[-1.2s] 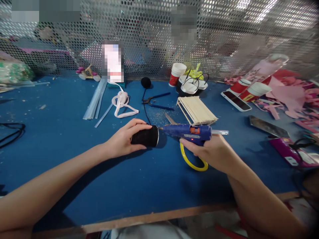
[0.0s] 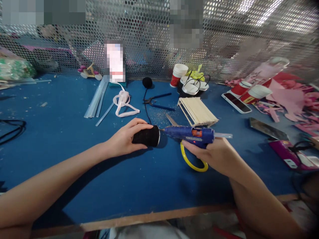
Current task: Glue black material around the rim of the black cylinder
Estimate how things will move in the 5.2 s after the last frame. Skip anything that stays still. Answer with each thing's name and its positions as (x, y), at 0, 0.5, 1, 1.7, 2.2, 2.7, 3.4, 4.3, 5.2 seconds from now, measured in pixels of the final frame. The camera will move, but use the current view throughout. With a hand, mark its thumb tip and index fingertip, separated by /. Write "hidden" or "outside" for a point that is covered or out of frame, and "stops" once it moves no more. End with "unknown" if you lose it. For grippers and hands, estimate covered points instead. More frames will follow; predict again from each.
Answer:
blue hot glue gun: (192, 135) (193, 138) (193, 140) (192, 140) (191, 143) (190, 146) (193, 139) (191, 136) (208, 110)
right hand: (187, 143)/(185, 144) (187, 146)/(192, 156) (190, 145)/(190, 155) (189, 144)/(185, 149) (188, 147)/(185, 151) (187, 150)/(188, 152) (188, 144)/(189, 150) (187, 142)/(185, 151) (201, 118)/(203, 115)

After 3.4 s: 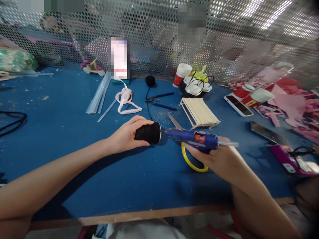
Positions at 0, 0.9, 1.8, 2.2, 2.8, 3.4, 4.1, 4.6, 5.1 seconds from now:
black yarn-wrapped paper cup: (149, 133) (149, 134) (148, 130) (147, 129) (151, 137) (152, 139) (154, 143) (153, 141) (152, 139)
blue hot glue gun: (195, 139) (193, 136) (212, 110) (203, 105) (207, 111) stops
left hand: (149, 143)/(154, 124) (149, 144)/(154, 125) (150, 141)/(152, 121) (149, 140)/(149, 113) (149, 147)/(156, 120) (153, 149)/(155, 127) (153, 155)/(157, 131) (153, 155)/(158, 130) (154, 149)/(155, 127)
right hand: (191, 144)/(190, 150) (190, 142)/(187, 151) (205, 119)/(206, 115) (203, 106)/(211, 114) (150, 127)/(148, 126) (170, 113)/(168, 112) (167, 117)/(167, 116) (165, 120)/(164, 120) (162, 122)/(162, 121)

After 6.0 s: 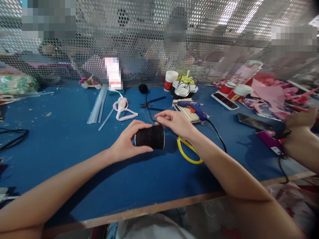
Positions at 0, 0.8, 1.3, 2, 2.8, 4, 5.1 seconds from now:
black yarn-wrapped paper cup: (151, 137) (143, 129) (143, 130) (146, 131) (146, 133) (147, 133) (142, 129)
left hand: (153, 150)/(153, 127) (149, 140)/(145, 118) (149, 142)/(145, 121) (150, 138)/(146, 124) (151, 142)/(146, 127) (151, 142)/(147, 127) (146, 140)/(147, 116)
right hand: (157, 119)/(156, 118) (155, 136)/(161, 137) (154, 134)/(160, 135) (159, 116)/(162, 125) (151, 128)/(158, 133) (154, 119)/(158, 132) (146, 132)/(150, 134)

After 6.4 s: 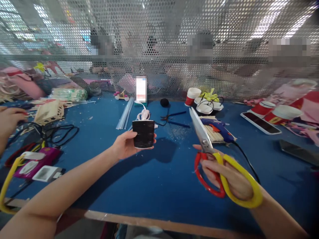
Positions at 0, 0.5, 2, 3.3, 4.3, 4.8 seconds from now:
black yarn-wrapped paper cup: (144, 134) (143, 137) (164, 139) stops
blue hot glue gun: (219, 128) (219, 128) (216, 127) (200, 151) stops
scissors with red and yellow handles: (213, 155) (194, 155) (186, 173) stops
left hand: (139, 134)/(150, 129) (139, 132)/(152, 133) (166, 135)/(164, 133) (165, 131)/(161, 136) stops
right hand: (203, 159)/(195, 147) (185, 164)/(182, 148) (220, 133)/(222, 127) (197, 157)/(195, 157) (197, 159)/(200, 159) (199, 155)/(197, 158)

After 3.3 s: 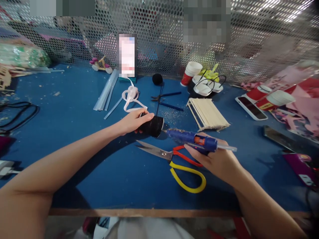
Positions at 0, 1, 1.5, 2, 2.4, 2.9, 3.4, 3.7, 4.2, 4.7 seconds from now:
blue hot glue gun: (195, 140) (195, 140) (196, 138) (196, 134) (198, 131) (196, 128) (196, 128) (193, 125) (194, 126) (196, 129)
right hand: (191, 146)/(187, 146) (189, 147)/(192, 147) (193, 144)/(189, 146) (193, 141)/(189, 143) (192, 140)/(191, 145) (191, 133)/(189, 137) (189, 134)/(188, 136) (186, 132)/(191, 138) (188, 133)/(191, 138) (191, 136)/(189, 138)

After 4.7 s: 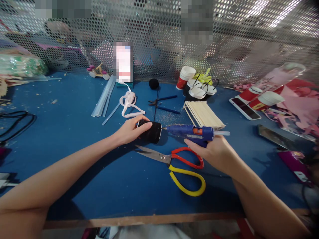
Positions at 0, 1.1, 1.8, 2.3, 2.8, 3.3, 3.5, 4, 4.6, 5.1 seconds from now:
black yarn-wrapped paper cup: (151, 131) (151, 126) (158, 132) (156, 130) (157, 125) (158, 127) (157, 128) (156, 124) (153, 128) (157, 134)
blue hot glue gun: (193, 133) (224, 107) (216, 115) stops
left hand: (152, 124)/(150, 124) (152, 123)/(151, 118) (153, 138)/(162, 127) (155, 132)/(158, 123) (156, 121)/(155, 119) (154, 116)/(158, 125) (152, 117)/(159, 129) (151, 114)/(155, 124) (153, 121)/(150, 122) (158, 125)/(155, 129)
right hand: (189, 139)/(187, 141) (214, 115)/(216, 115) (194, 122)/(189, 119) (172, 134)/(171, 132) (172, 136)/(176, 130) (166, 140)/(167, 127) (169, 138)/(168, 130) (181, 125)/(173, 126) (186, 125)/(182, 122) (175, 131)/(174, 137)

